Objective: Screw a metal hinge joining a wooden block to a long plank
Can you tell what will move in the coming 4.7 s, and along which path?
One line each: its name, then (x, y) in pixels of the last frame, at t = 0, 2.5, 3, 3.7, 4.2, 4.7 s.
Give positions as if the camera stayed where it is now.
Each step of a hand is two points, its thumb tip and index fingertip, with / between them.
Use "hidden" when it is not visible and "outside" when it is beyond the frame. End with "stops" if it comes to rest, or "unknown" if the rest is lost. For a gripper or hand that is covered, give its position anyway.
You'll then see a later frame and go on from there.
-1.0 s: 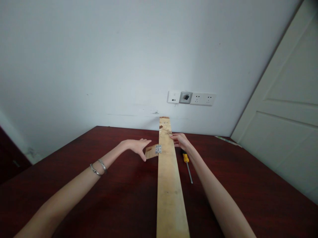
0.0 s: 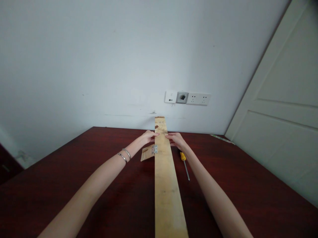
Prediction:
long wooden plank with hinge: (165, 171) (228, 173) stops
small wooden block: (148, 153) (208, 161) stops
right hand: (165, 136)/(164, 136) (233, 184)/(233, 176) (232, 183)/(232, 174) (234, 184)/(237, 173) (224, 177)/(230, 163) (181, 150)/(186, 148)

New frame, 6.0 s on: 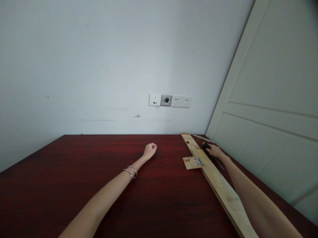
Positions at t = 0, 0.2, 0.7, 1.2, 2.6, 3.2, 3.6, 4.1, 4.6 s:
left hand: (155, 147)/(158, 147) (155, 147)/(157, 147) (155, 148)/(157, 148) (151, 147)/(155, 146) (133, 149)/(135, 148) stops
right hand: (204, 149)/(205, 146) (204, 149)/(205, 146) (206, 149)/(209, 147) (187, 137)/(189, 137) (151, 152)/(152, 150) stops

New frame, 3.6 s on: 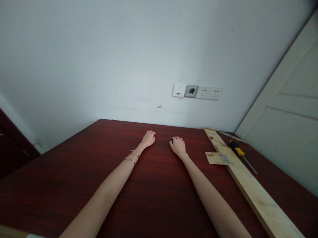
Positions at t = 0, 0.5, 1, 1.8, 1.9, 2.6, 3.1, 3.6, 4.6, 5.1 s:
long wooden plank with hinge: (238, 170) (238, 170) (238, 170) (238, 170) (238, 170) (242, 172) (239, 171) (237, 170) (185, 161) (174, 162)
small wooden block: (215, 158) (215, 158) (215, 158) (215, 158) (215, 158) (215, 158) (215, 157) (212, 156) (165, 154) (156, 154)
left hand: (153, 136)/(156, 135) (153, 136)/(155, 135) (153, 136)/(155, 135) (153, 135)/(155, 134) (153, 134)/(155, 134) (198, 137)/(198, 137) (222, 148)/(224, 151) (219, 146)/(221, 148) (169, 130)/(167, 130) (165, 132)/(163, 134)
right hand: (172, 141)/(172, 140) (172, 141)/(172, 139) (172, 141)/(172, 139) (183, 134)/(185, 129) (191, 134)/(192, 128) (247, 187)/(255, 177) (245, 189)/(251, 182) (244, 186)/(246, 181) (190, 182)/(192, 165) (172, 180)/(179, 168)

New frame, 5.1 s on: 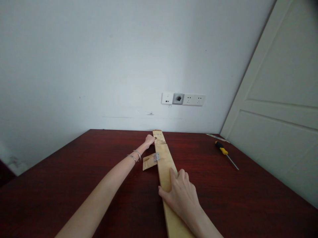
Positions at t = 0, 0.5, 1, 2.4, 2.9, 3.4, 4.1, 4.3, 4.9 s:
yellow and black screwdriver: (227, 154) (227, 154) (227, 154) hidden (223, 148) (217, 142) (166, 134) (164, 134) (161, 136)
left hand: (157, 139)/(155, 140) (159, 141)/(158, 142) (160, 139)/(159, 140) (158, 140)/(159, 138) (158, 140)/(159, 137) (158, 140)/(158, 137) (155, 152)/(155, 148) (153, 164)/(158, 152) (151, 170)/(157, 155)

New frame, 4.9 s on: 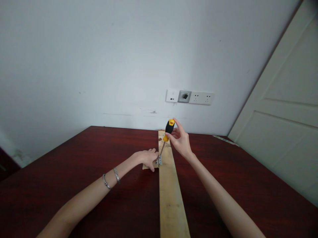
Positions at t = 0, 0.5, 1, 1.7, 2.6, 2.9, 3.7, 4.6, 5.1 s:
right hand: (167, 133)/(173, 119) (166, 134)/(172, 119) (165, 135)/(172, 119) (165, 136)/(171, 120) (163, 135)/(167, 120) (159, 129)/(166, 127) (158, 132)/(159, 126) (159, 134)/(157, 122) (159, 130)/(156, 121)

